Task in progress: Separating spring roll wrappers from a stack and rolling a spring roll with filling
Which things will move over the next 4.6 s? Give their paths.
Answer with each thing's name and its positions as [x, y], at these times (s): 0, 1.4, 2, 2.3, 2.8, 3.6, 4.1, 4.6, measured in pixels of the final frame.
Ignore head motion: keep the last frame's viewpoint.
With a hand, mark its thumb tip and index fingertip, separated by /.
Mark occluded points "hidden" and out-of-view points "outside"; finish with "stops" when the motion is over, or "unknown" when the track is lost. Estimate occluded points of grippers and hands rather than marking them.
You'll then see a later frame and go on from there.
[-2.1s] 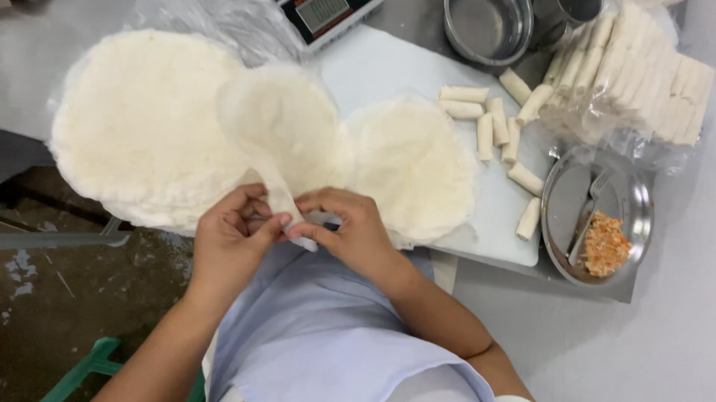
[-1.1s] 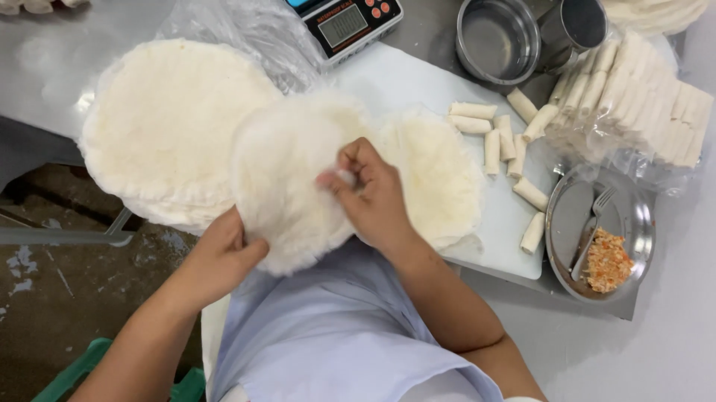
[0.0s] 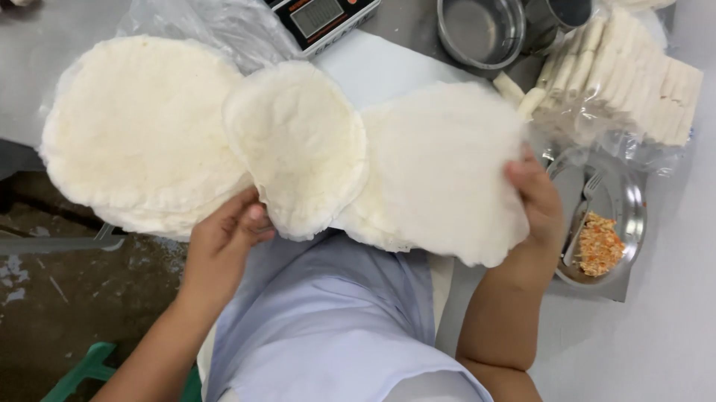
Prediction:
thin bunch of round wrappers: [298, 147] [310, 207] [297, 149] [254, 123] [260, 128] [275, 188] [290, 190] [269, 141]
single round wrapper: [447, 173] [395, 171] [395, 171] [395, 171] hidden hidden hidden hidden
single round wrapper: hidden [341, 173] [431, 154] [483, 153] [399, 168] stops
single round wrapper: hidden hidden hidden hidden hidden hidden [310, 178] [434, 134]
left hand: [256, 209]/[259, 190] [281, 184]/[298, 200] [236, 136]/[242, 154] [183, 112]/[180, 121] [227, 205]/[208, 167] [229, 209]/[244, 170] [264, 189]/[268, 180] [188, 112]/[205, 140]
right hand: [508, 165]/[500, 137] [309, 186]/[330, 164] [454, 144]/[470, 135] [491, 149]/[497, 141] [351, 173]/[366, 154] [303, 171]/[291, 159] [300, 176]/[315, 171] [488, 136]/[498, 125]

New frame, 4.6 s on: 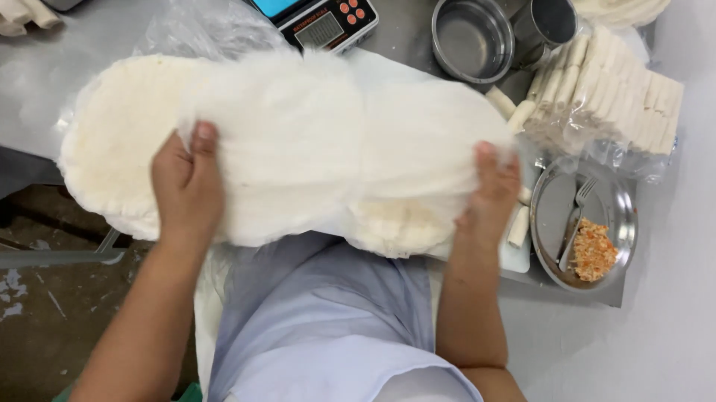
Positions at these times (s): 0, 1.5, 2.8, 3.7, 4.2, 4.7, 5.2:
large stack of wrappers on plastic: [125, 140] [125, 140] [125, 140] [159, 156] [177, 150] [182, 143] [133, 188]
thin bunch of round wrappers: [274, 151] [282, 163] [400, 179] hidden hidden hidden hidden
single round wrapper: [431, 143] [395, 178] hidden hidden hidden hidden hidden
single round wrapper: hidden hidden [561, 203] [362, 199] stops
left hand: [198, 124]/[214, 150] [270, 205]/[261, 167] [376, 230]/[395, 216] [126, 141]/[56, 107] [138, 134]/[84, 98] [53, 95]/[55, 92] [166, 189]/[162, 159]
right hand: [481, 144]/[491, 134] [270, 212]/[279, 174] [582, 196]/[605, 158] [253, 226]/[243, 206] [279, 158]/[268, 149] [148, 183]/[139, 163] [223, 84]/[223, 90]

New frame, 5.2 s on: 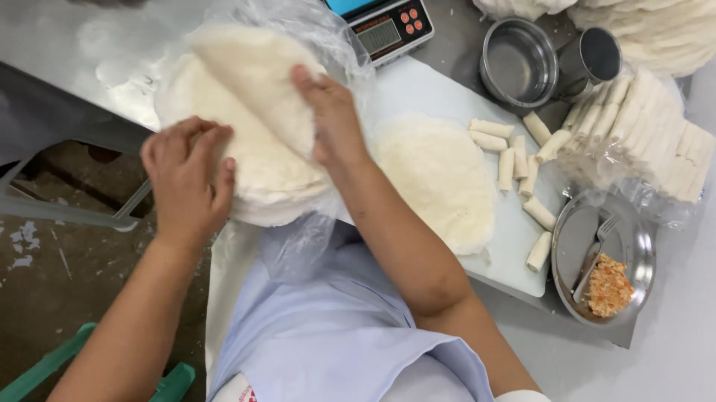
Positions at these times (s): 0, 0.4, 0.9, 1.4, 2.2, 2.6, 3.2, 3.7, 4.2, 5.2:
large stack of wrappers on plastic: [237, 140] [258, 117] stops
thin bunch of round wrappers: [260, 84] [283, 83] [286, 124] [310, 128] [290, 129] [287, 99] [366, 138] [358, 176] [362, 190] [375, 229]
single round wrapper: hidden hidden hidden hidden [375, 125] [510, 174] [450, 168] stops
left hand: [228, 157]/[227, 130] [216, 163]/[218, 118] [238, 167]/[230, 131] [292, 171]/[273, 115] [265, 128]/[268, 114] [230, 84]/[227, 65] [333, 184]/[341, 155] [328, 190]/[336, 167] [327, 196]/[352, 168] [369, 195]/[378, 190]
right hand: [293, 70]/[290, 76] [359, 156]/[314, 149] [271, 188]/[275, 188] [306, 138]/[301, 149] [382, 142]/[390, 125] [546, 181]/[554, 183] [358, 163]/[351, 169] [362, 169]/[373, 176] [386, 168]/[380, 159] [384, 206]/[410, 190]

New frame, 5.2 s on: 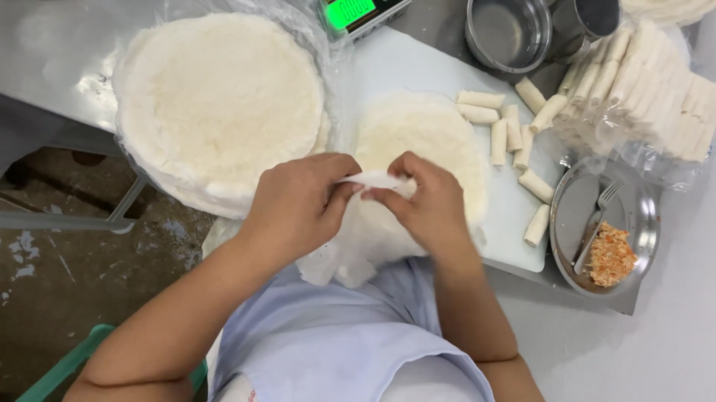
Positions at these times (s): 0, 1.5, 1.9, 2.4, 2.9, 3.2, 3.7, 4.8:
thin bunch of round wrappers: [356, 223] [436, 193] [421, 167] [412, 167] stops
thin bunch of round wrappers: hidden hidden hidden [218, 109] [253, 113] [255, 115] [262, 117] [275, 122]
left hand: [346, 188]/[357, 182] [412, 175]/[413, 147] [341, 184]/[359, 177] [146, 190]/[144, 177] [231, 183]/[216, 161] [238, 176]/[217, 159] [248, 174]/[227, 159] [267, 194]/[233, 143]
right hand: [366, 197]/[392, 178] [478, 191]/[502, 163] [440, 223]/[440, 206] [239, 185]/[233, 170] [223, 207]/[242, 174] [242, 173]/[245, 174] [266, 193]/[272, 174] [285, 146]/[286, 140]

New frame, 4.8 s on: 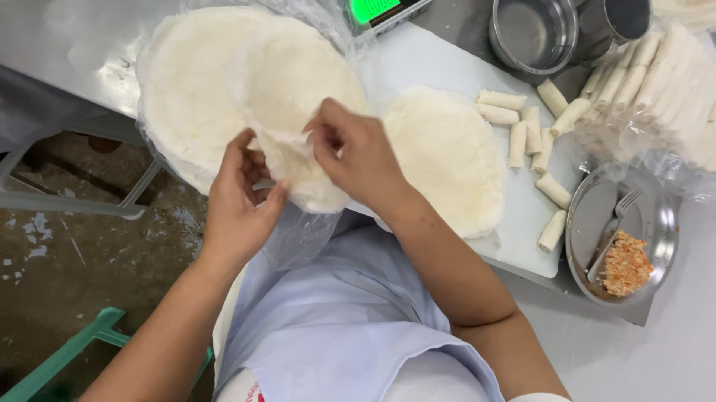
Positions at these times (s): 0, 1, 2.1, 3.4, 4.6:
thin bunch of round wrappers: [300, 112] [341, 149] [293, 99] [330, 128] [313, 109]
single round wrapper: hidden [396, 111] [439, 161] [439, 161] hidden
single round wrapper: hidden hidden hidden [497, 133] [443, 158]
left hand: [287, 184]/[256, 131] [322, 146]/[336, 135] [251, 164]/[238, 137] [282, 132]/[293, 108] [292, 184]/[280, 146]
right hand: [309, 136]/[311, 129] [365, 107]/[399, 94] [280, 191]/[286, 181] [546, 113]/[568, 106] [323, 153]/[334, 162]

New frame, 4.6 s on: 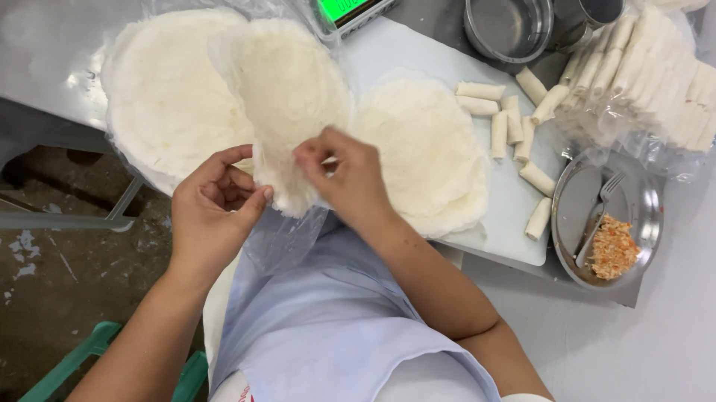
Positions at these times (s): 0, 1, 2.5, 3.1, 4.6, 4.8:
thin bunch of round wrappers: [285, 112] [288, 114] [285, 122] [286, 137] [298, 164] [303, 162]
single round wrapper: hidden hidden hidden hidden [361, 172] [383, 147]
left hand: [270, 189]/[255, 152] [262, 179]/[251, 157] [264, 199]/[246, 174] [257, 183]/[249, 158] [261, 165]/[283, 152] [273, 168]/[288, 154]
right hand: [298, 157]/[310, 165] [275, 199]/[294, 171] [289, 188]/[291, 185] [295, 162]/[289, 157] [370, 130]/[379, 116] [389, 130]/[406, 118]

